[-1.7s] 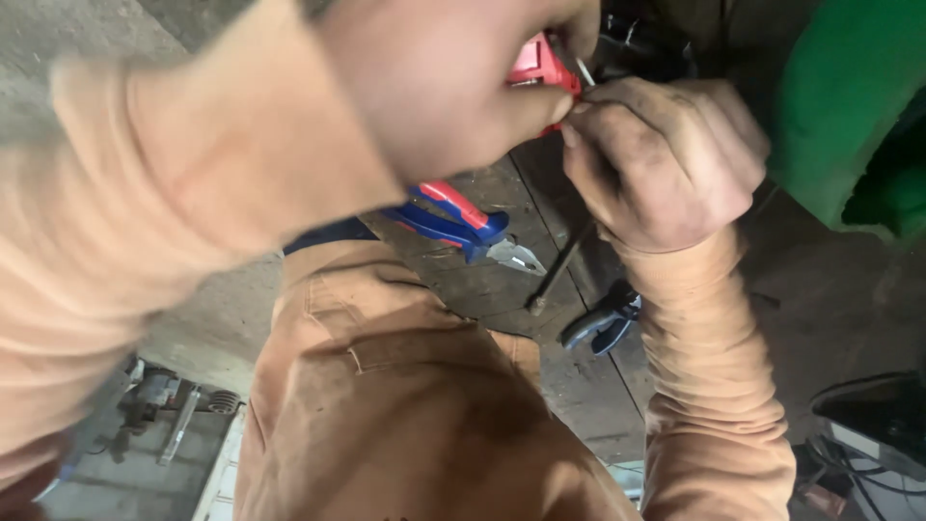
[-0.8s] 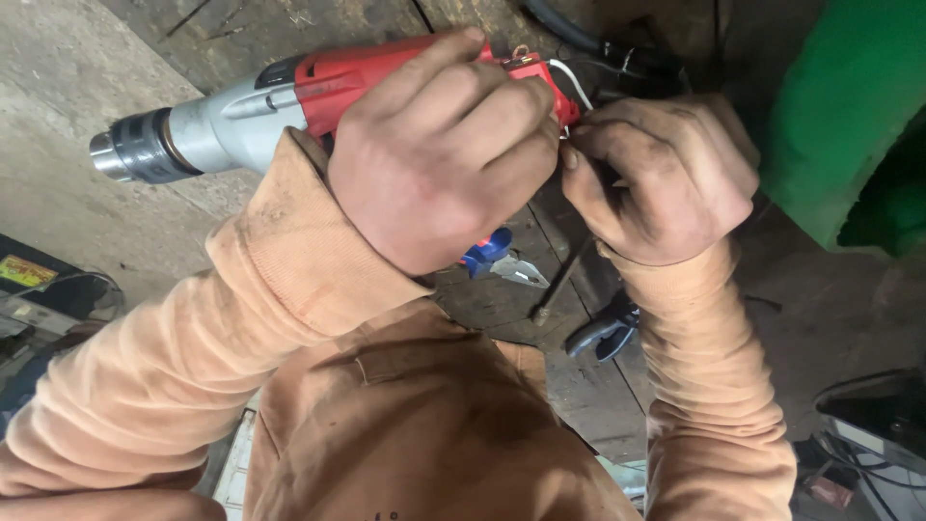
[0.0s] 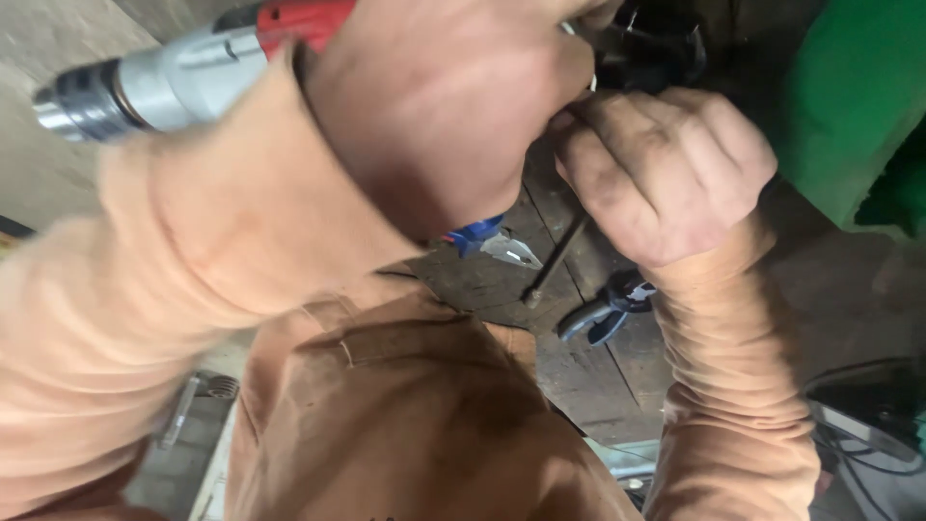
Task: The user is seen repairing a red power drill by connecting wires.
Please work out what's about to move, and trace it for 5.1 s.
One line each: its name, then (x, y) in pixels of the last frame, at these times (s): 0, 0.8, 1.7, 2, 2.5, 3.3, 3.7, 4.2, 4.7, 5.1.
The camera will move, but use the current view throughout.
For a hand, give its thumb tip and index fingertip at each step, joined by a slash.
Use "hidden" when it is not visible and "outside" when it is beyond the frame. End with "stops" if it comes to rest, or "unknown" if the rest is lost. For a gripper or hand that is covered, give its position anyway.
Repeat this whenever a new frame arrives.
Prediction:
red and grey power drill: (282, 43) (303, 58) (347, 76) (351, 78) (360, 82) (359, 77) (355, 94) (454, 168) (362, 102) (367, 102)
left hand: (490, 129)/(522, 98) (510, 139)/(533, 102) (521, 159)/(547, 136) (515, 151)/(561, 119) (530, 145)/(578, 115) (530, 148)/(574, 115) (552, 155)/(570, 128) (576, 138)/(563, 119) (542, 184)/(580, 137) (540, 159)/(573, 121)
right hand: (573, 129)/(578, 125) (609, 138)/(627, 114) (604, 140)/(634, 120) (613, 130)/(632, 120) (614, 126)/(629, 120) (606, 127)/(632, 115) (580, 142)/(613, 126) (611, 144)/(617, 158) (609, 145)/(634, 135) (599, 149)/(630, 128)

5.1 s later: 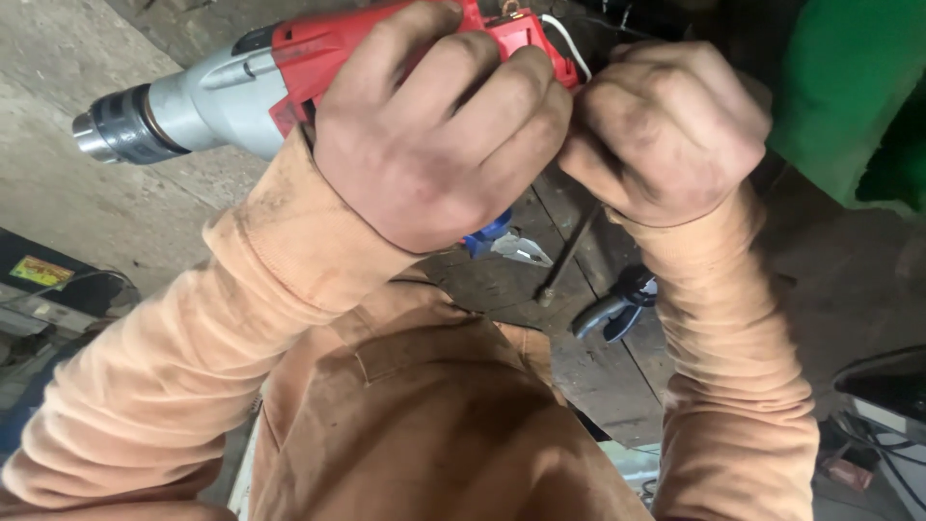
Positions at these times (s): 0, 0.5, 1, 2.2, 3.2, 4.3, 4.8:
red and grey power drill: (311, 72) (564, 92) (314, 59) (344, 34) (335, 26) (323, 23) (335, 19)
black trigger switch with wires: hidden hidden (645, 117) (660, 106) (669, 101) (657, 131) (639, 107)
left hand: (500, 131)/(531, 88) (525, 99)/(528, 102) (539, 121)/(543, 96) (528, 117)/(563, 85) (527, 105)/(568, 71) (539, 119)/(564, 74) (533, 119)/(572, 69)
right hand: (567, 122)/(596, 97) (571, 103)/(568, 124) (584, 138)/(599, 111) (592, 133)/(614, 106) (618, 114)/(628, 88) (598, 135)/(621, 104) (583, 108)/(613, 82)

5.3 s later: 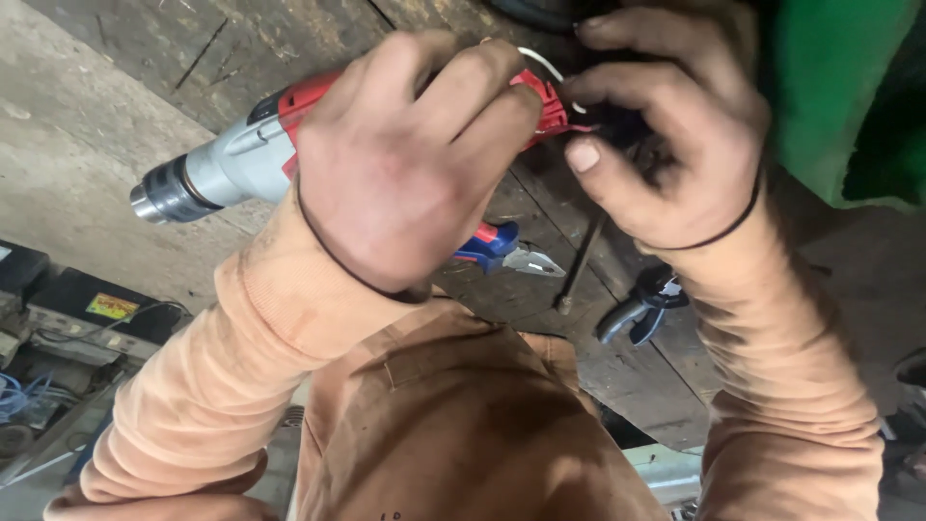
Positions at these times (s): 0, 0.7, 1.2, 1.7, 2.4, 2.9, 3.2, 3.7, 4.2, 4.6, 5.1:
red and grey power drill: (297, 119) (273, 179) (502, 208) (551, 168) (557, 154) (383, 100) (381, 104) (371, 102) (399, 101) (379, 37) outside
black trigger switch with wires: (619, 127) (667, 110) (679, 136) (636, 166) (616, 158) (590, 110) (590, 129) (587, 132) (577, 141) (576, 139) (578, 124)
left hand: (482, 144)/(507, 112) (521, 175)/(532, 109) (593, 117)/(588, 97) (569, 127)/(583, 113) (571, 117)/(580, 103) (325, 193)/outside (324, 183)/(351, 16) (323, 162)/(380, 52) (368, 116)/(433, 59) (353, 50)/(422, 33) (515, 180)/(565, 77)
right hand: (569, 147)/(584, 103) (605, 167)/(679, 50) (654, 131)/(685, 83) (614, 155)/(645, 137) (610, 148)/(613, 138) (585, 142)/(628, 99) (569, 154)/(619, 112) (577, 166)/(623, 136) (583, 171)/(608, 156) (574, 178)/(601, 164) (577, 172)/(605, 155)

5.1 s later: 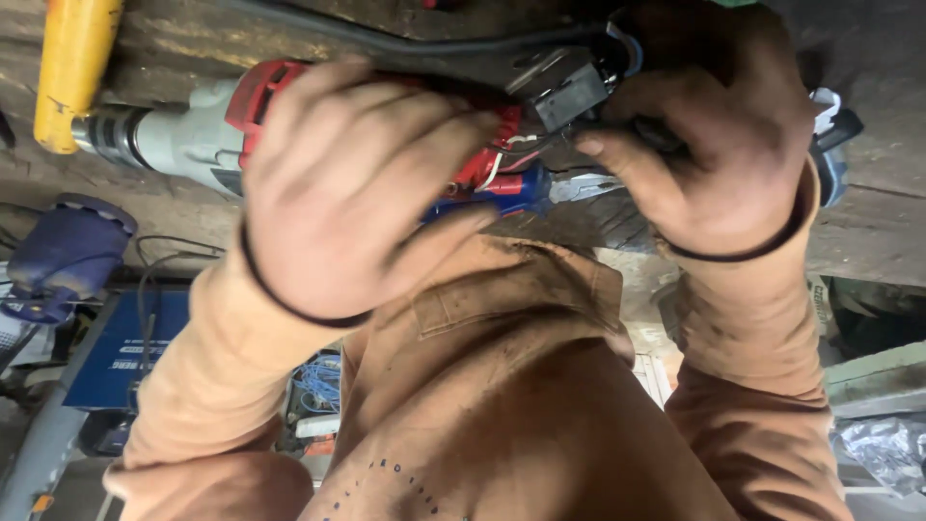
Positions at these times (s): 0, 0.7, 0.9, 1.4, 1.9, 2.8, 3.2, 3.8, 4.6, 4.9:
red and grey power drill: (268, 123) (306, 126) (306, 123) (296, 128) (312, 110) (313, 128) (292, 125) (296, 132) (283, 131) (244, 143)
black trigger switch with wires: (570, 98) (584, 79) (586, 79) (589, 79) (589, 79) (615, 75) (633, 73) (607, 51) (619, 21) (619, 21)
left hand: (480, 216)/(472, 112) (549, 162)/(538, 148) (542, 170)/(537, 159) (545, 161)/(547, 136) (544, 148)/(544, 123) (539, 155)/(537, 134) (545, 146)/(543, 115) (547, 155)/(545, 132) (552, 164)/(533, 144) (547, 184)/(544, 152)
right hand: (597, 145)/(630, 107) (570, 129)/(602, 105) (599, 118)/(621, 97) (606, 143)/(636, 115) (733, 110)/(762, 108) (693, 59)/(735, 39) (881, 74)/(863, 82) (695, 38)/(750, 9) outside (568, 168)/(620, 125)

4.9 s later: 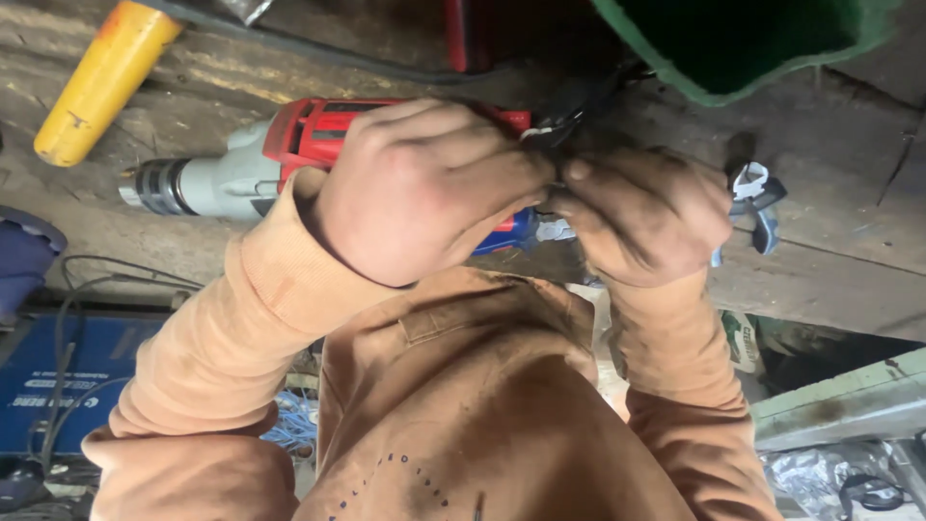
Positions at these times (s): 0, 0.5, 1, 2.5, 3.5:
red and grey power drill: (311, 145) (306, 133) (312, 128) (324, 117) (357, 108)
blue and red handled pliers: (514, 232) (514, 232) (514, 232) (514, 232) (568, 209)
left hand: (531, 202)/(530, 177) (492, 191)/(518, 172) (512, 202)/(519, 178) (496, 185)/(501, 178) (555, 207)/(529, 176)
right hand: (543, 198)/(583, 167) (684, 158)/(661, 150) (549, 199)/(574, 159) (698, 184)/(682, 178) (503, 264)/(493, 231)

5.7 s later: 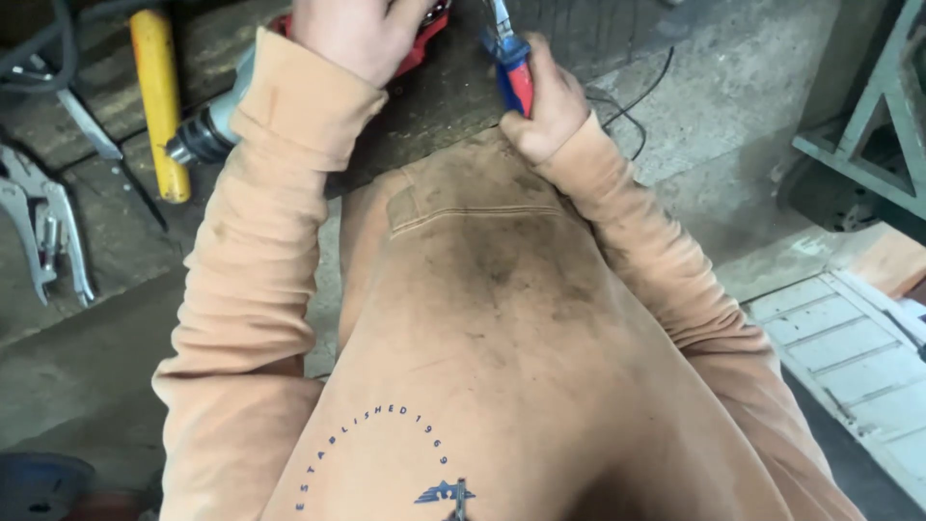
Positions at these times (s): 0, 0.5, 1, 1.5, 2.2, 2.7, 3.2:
blue and red handled pliers: (512, 61) (517, 46) (526, 47) (532, 27) stops
right hand: (517, 116)/(517, 42) (521, 94)/(541, 7) (524, 85)/(545, 13) (523, 80)/outside (529, 88)/outside (528, 83)/outside (533, 79)/(549, 3)

